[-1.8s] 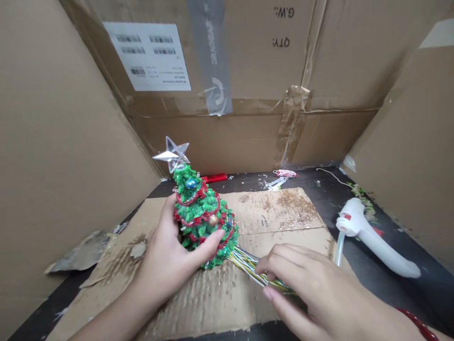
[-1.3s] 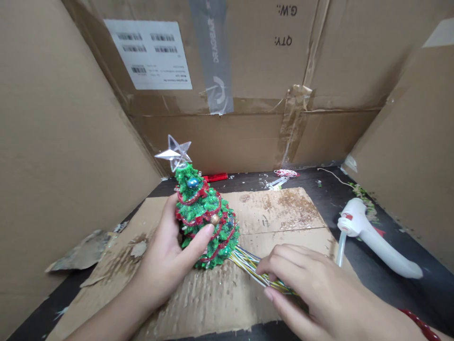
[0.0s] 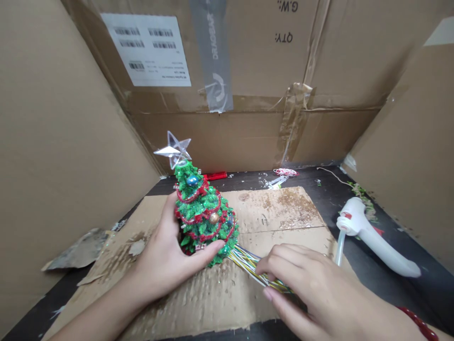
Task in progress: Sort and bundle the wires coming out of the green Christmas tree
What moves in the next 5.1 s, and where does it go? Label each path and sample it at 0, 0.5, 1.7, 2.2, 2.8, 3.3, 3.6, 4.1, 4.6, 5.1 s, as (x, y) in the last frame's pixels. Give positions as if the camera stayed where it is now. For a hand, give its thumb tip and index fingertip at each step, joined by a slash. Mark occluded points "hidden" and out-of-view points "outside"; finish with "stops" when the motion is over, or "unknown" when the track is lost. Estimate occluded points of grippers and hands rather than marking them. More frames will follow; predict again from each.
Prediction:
left hand: (222, 232)/(199, 195) (221, 228)/(200, 197) (218, 239)/(195, 188) (200, 250)/(192, 191) (197, 250)/(194, 185) (194, 251)/(188, 188) (195, 248)/(188, 186) (193, 246)/(184, 189) (200, 251)/(189, 185) (195, 254)/(189, 187)

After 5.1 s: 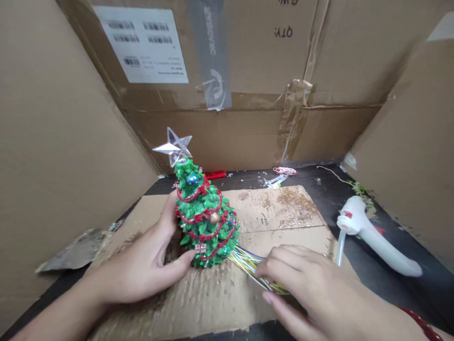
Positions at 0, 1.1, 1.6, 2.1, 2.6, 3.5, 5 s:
left hand: (193, 254)/(187, 187) (206, 227)/(198, 186) (203, 239)/(197, 188) (209, 236)/(201, 190) (203, 240)/(197, 189) (218, 242)/(181, 177) (197, 237)/(219, 215)

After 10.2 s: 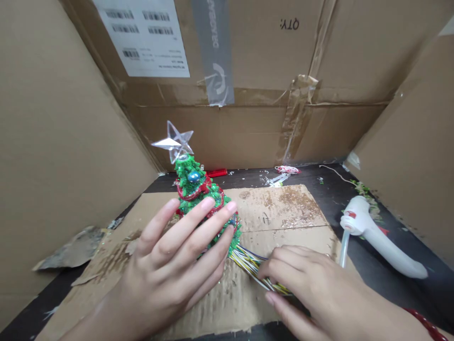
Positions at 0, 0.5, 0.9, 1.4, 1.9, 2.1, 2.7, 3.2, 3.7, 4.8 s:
left hand: (222, 255)/(235, 237) (224, 254)/(237, 235) (229, 256)/(238, 233) (230, 255)/(237, 231) (230, 258)/(236, 238) (229, 259)/(235, 242) (230, 264)/(239, 245) (233, 268)/(243, 247) (234, 265)/(244, 241) (238, 258)/(244, 233)

